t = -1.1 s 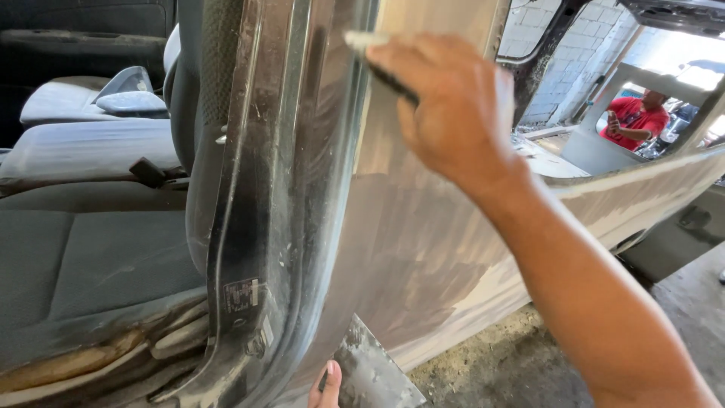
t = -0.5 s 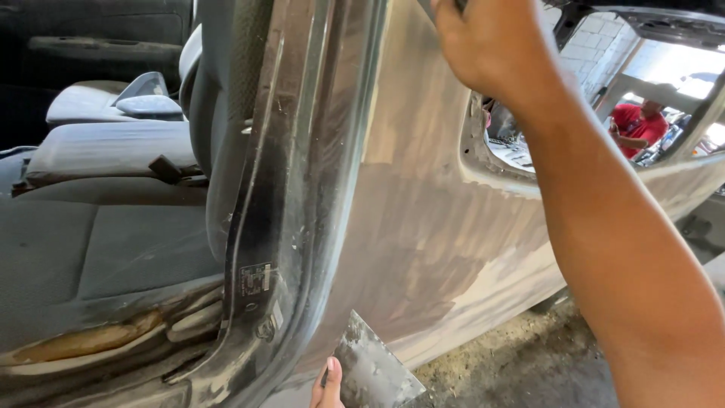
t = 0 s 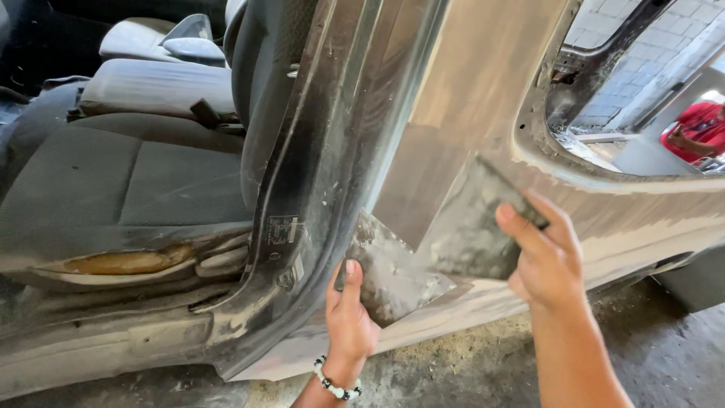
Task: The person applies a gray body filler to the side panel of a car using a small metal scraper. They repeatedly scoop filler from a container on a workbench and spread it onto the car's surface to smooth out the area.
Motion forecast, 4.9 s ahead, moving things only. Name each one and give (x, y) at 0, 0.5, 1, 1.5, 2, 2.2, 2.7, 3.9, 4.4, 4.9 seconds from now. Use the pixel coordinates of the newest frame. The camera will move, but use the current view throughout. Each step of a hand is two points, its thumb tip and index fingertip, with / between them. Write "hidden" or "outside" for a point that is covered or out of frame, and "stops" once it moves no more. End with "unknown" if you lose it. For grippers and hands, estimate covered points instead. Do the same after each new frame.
mottled metal scraper: (389, 272) (397, 283) (402, 288) (400, 297) (390, 271) (412, 285) (415, 286) (507, 388) outside outside
dark metal scraper: (481, 224) (488, 259) (463, 287) (460, 305) (478, 348) (461, 323) (440, 325) outside outside outside
left hand: (350, 262)/(364, 248) (362, 276)/(372, 265) (372, 280)/(382, 289) (369, 281)/(379, 292) (362, 274)/(372, 290) (390, 299)/(397, 286) (413, 304)/(412, 275) (498, 361)/(501, 370) outside outside
right hand: (502, 208)/(497, 192) (515, 256)/(497, 245) (475, 292)/(464, 273) (465, 303)/(456, 290) (486, 337)/(475, 321) (470, 312)/(464, 292) (445, 307)/(436, 288) outside outside outside

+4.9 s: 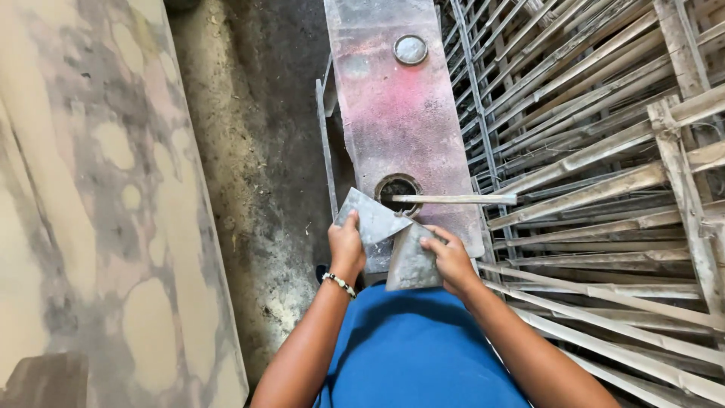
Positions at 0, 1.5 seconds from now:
mottled metal scraper: (369, 218) (361, 193)
dark metal scraper: (413, 258) (385, 206)
left hand: (354, 210)/(361, 208) (358, 208)/(375, 213)
right hand: (422, 241)/(416, 231) (389, 231)/(381, 204)

